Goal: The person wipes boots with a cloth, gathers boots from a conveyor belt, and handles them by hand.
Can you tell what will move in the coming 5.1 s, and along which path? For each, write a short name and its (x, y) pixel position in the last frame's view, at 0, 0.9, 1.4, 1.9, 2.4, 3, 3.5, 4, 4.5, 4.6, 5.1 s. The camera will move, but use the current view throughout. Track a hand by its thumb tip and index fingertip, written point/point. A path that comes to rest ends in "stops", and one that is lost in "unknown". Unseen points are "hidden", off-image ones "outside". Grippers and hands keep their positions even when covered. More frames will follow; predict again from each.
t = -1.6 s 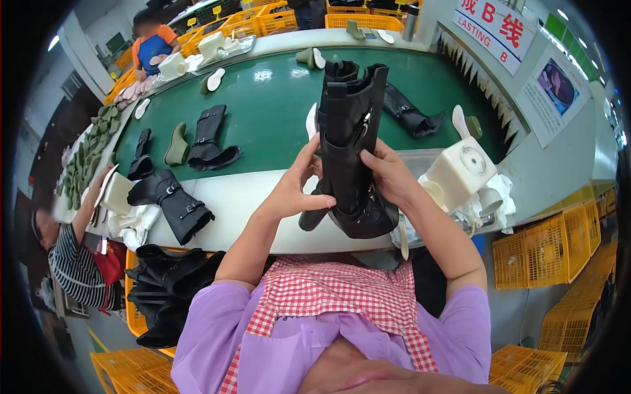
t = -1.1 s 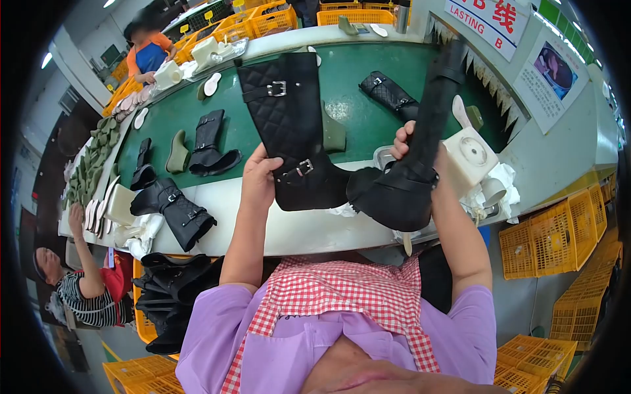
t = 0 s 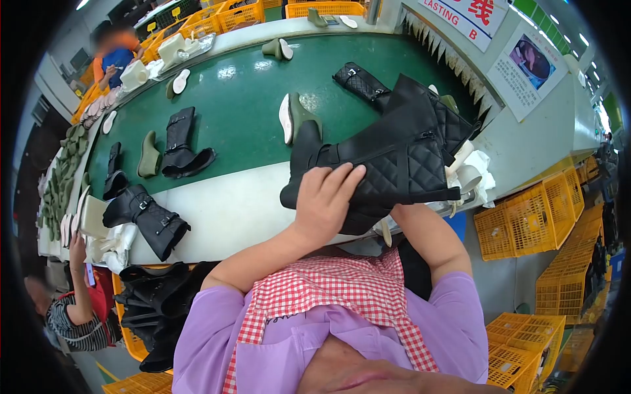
black quilted tall boot: (370, 167) (377, 160) (325, 157) (207, 144) (234, 163) (248, 165) (254, 169) (257, 170) stops
black quilted tall boot: (429, 118) (442, 175) (349, 210) (239, 172) (260, 198) (275, 206) (282, 210) (285, 210) stops
wooden-handled glue brush: (385, 232) (385, 232) (385, 232) (385, 232) (379, 208) (389, 196) (403, 215) (427, 181) (419, 176) stops
left hand: (338, 197)/(359, 167) (330, 174)/(354, 187) (297, 184)/(327, 185) (203, 189)/(219, 176) (222, 192)/(228, 182) (234, 195)/(239, 175) (239, 195)/(243, 170) stops
right hand: (379, 143)/(362, 133) (404, 136)/(395, 134) (328, 187)/(334, 144) (375, 200)/(373, 192) (394, 243)/(384, 235) (387, 200)/(386, 190) (399, 219)/(397, 215) (429, 178)/(423, 178) (425, 171)/(426, 162) (427, 170)/(428, 160) (438, 159)/(444, 146)

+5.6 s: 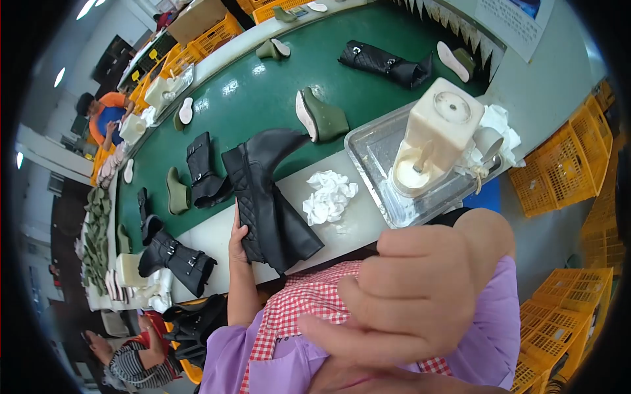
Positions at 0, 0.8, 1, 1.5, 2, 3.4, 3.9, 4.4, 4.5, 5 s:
black quilted tall boot: (256, 195) (259, 197) (260, 197) (261, 196) (262, 195) hidden hidden hidden (270, 193) (264, 196)
right hand: (356, 310)/(319, 313) (393, 350)/(390, 344) (404, 329)/(389, 332) (371, 349)/(346, 345) (382, 308)/(349, 316) (534, 386)/(523, 350) (505, 385)/(511, 329) (470, 363)/(457, 292) (453, 362)/(446, 290) (416, 356)/(417, 285)

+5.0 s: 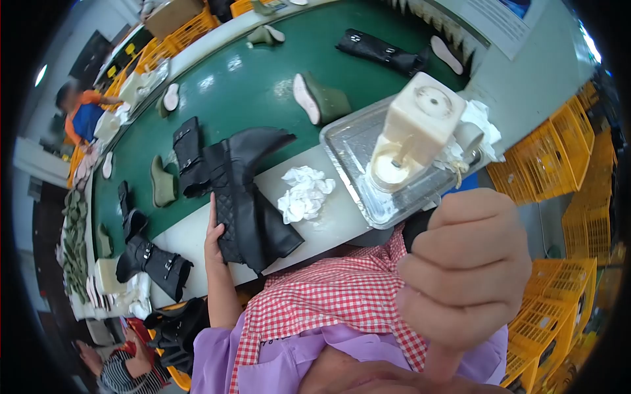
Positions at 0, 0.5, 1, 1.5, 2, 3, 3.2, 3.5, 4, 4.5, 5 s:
black quilted tall boot: (237, 195) (238, 202) (214, 239) (226, 252) (226, 250) stops
black quilted tall boot: (274, 227) (279, 228) (181, 226) (191, 240) (190, 238) (189, 231) stops
black boot with two buckles: (190, 158) (190, 158) (190, 158) (190, 158) (190, 158) (202, 151) (216, 140) (237, 126) (246, 124) stops
olive green shoe last: (162, 182) (162, 182) (162, 182) (162, 182) (162, 182) (162, 182) (162, 182) (162, 182) (171, 173) (180, 169) (180, 169)
left hand: (225, 227)/(217, 192) (224, 235)/(215, 202) (206, 282)/(190, 246) (216, 287)/(201, 259) (214, 272)/(200, 254) (205, 165)/(192, 156) (219, 153)/(205, 140) (232, 141)/(225, 124) (168, 183)/(167, 173) (157, 250)/(135, 260) (166, 261)/(143, 265)
right hand: (410, 367)/(406, 294) (360, 335)/(384, 257) (329, 302)/(356, 234) (304, 226)/(309, 207) (294, 192)/(306, 185) (339, 218)/(340, 211) (336, 217)/(338, 209) (335, 217)/(338, 210) (332, 227)/(336, 220) (331, 229)/(331, 224) (337, 230)/(342, 222)

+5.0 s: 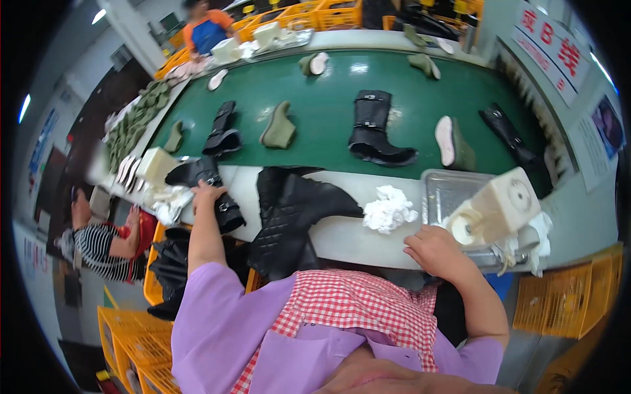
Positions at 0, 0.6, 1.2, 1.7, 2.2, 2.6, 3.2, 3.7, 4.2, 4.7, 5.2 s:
left hand: (225, 190)/(199, 180) (340, 187)/(345, 173) (377, 250)/(389, 248) (379, 247)/(389, 246) (381, 244)/(390, 244) (379, 245)/(389, 242) (371, 241)/(381, 234) (369, 242)/(380, 236) (369, 241)/(378, 236) (373, 243)/(384, 237) (374, 245)/(377, 249)
right hand: (408, 251)/(415, 247) (409, 251)/(415, 246) (413, 249)/(419, 245) (410, 252)/(414, 247) (414, 251)/(417, 246) (416, 243)/(412, 232) (417, 225)/(416, 212) (419, 221)/(419, 209) (423, 210)/(424, 202) (416, 221)/(414, 209) (411, 243)/(413, 236)

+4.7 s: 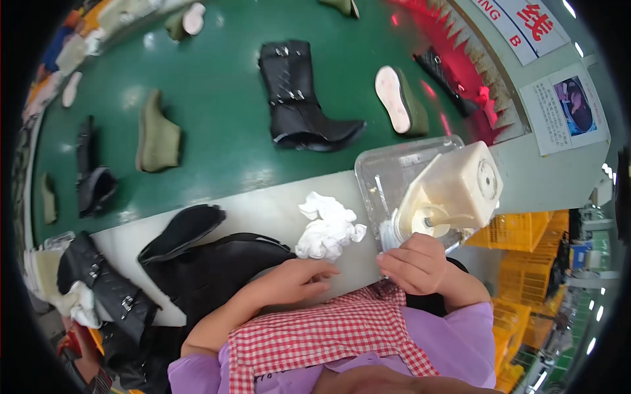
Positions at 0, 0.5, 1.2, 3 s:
left hand: (325, 284)/(334, 268) (328, 287)/(330, 285) (329, 283)/(331, 281) unknown
right hand: (386, 265)/(383, 256) (382, 287)/(385, 282) (375, 284)/(380, 278) (384, 277)/(382, 277)

